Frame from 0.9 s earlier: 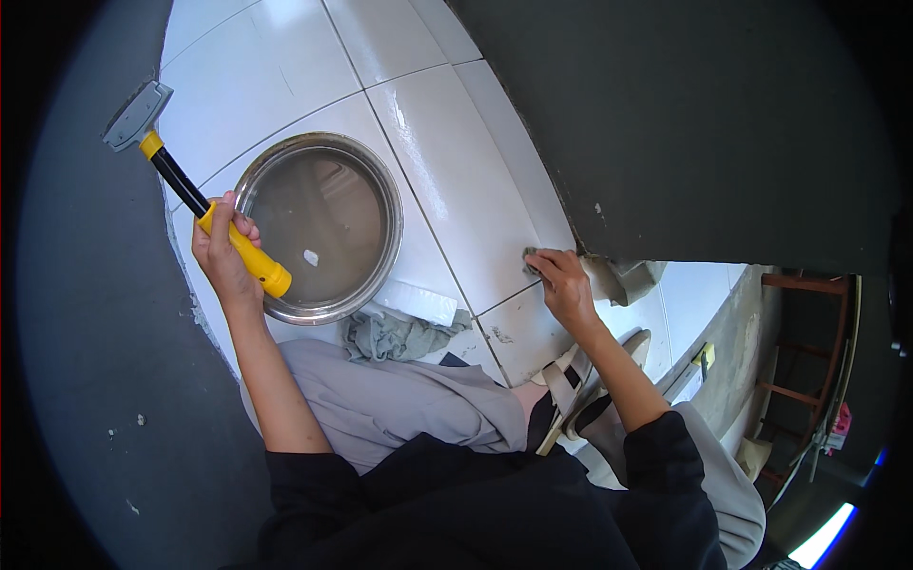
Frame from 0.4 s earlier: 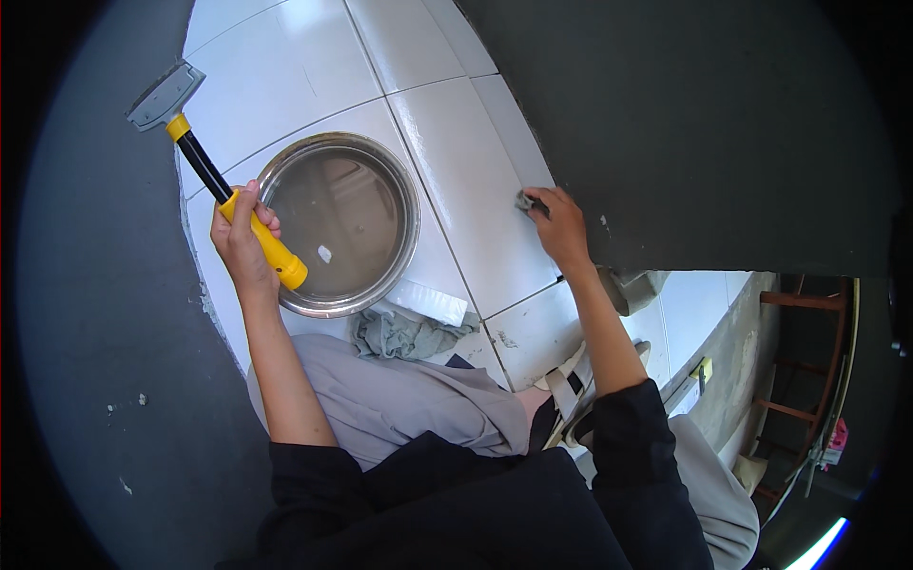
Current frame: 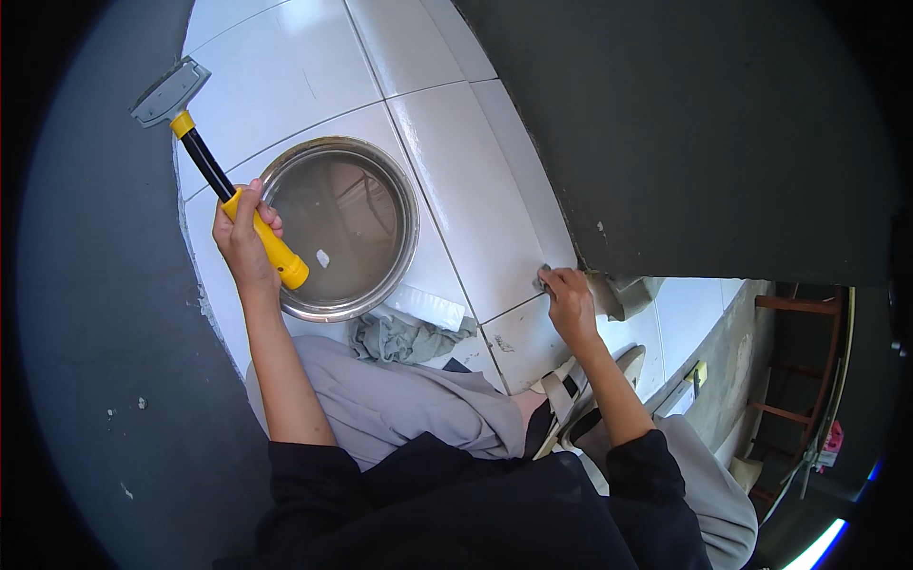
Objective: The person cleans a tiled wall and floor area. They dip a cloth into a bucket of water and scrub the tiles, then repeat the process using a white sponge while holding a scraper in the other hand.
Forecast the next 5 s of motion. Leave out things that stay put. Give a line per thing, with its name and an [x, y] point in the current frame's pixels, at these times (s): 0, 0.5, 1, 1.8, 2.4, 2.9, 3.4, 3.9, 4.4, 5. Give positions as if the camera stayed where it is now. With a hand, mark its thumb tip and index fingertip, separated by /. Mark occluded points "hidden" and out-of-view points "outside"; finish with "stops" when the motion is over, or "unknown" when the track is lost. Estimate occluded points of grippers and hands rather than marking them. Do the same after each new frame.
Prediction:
small gray cloth: [545, 278] [537, 286] [376, 229] [349, 225] hidden hidden hidden [345, 210] [342, 211] hidden
right hand: [555, 284]/[546, 268] [555, 284]/[537, 257] [376, 251]/[369, 211] [365, 231]/[341, 215] [353, 228]/[328, 201] [339, 223]/[340, 212] [315, 226]/[340, 225] [336, 225]/[332, 205] [324, 206]/[324, 203] [303, 188]/[329, 212]

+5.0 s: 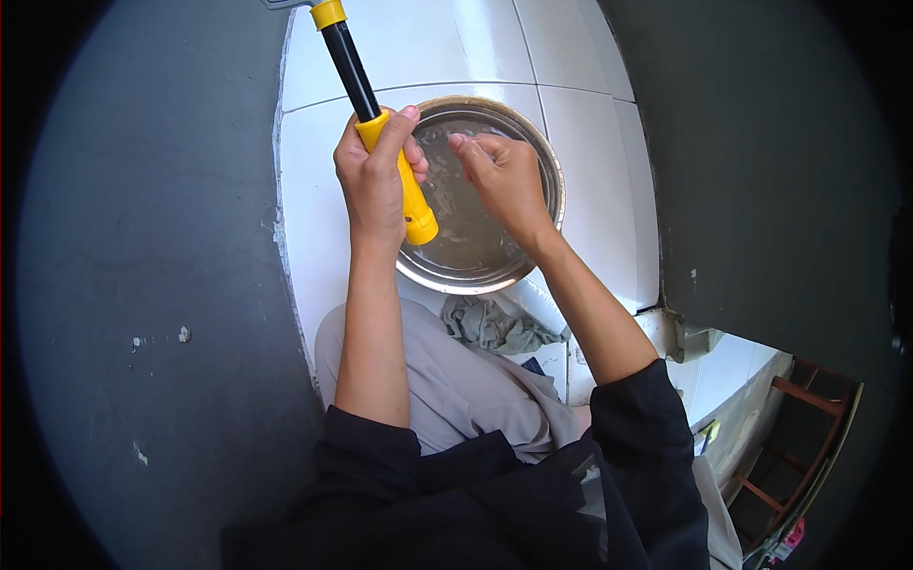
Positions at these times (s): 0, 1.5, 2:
right hand: [451, 143]/[466, 177] [464, 101]/[463, 118] [486, 163]/[491, 192]

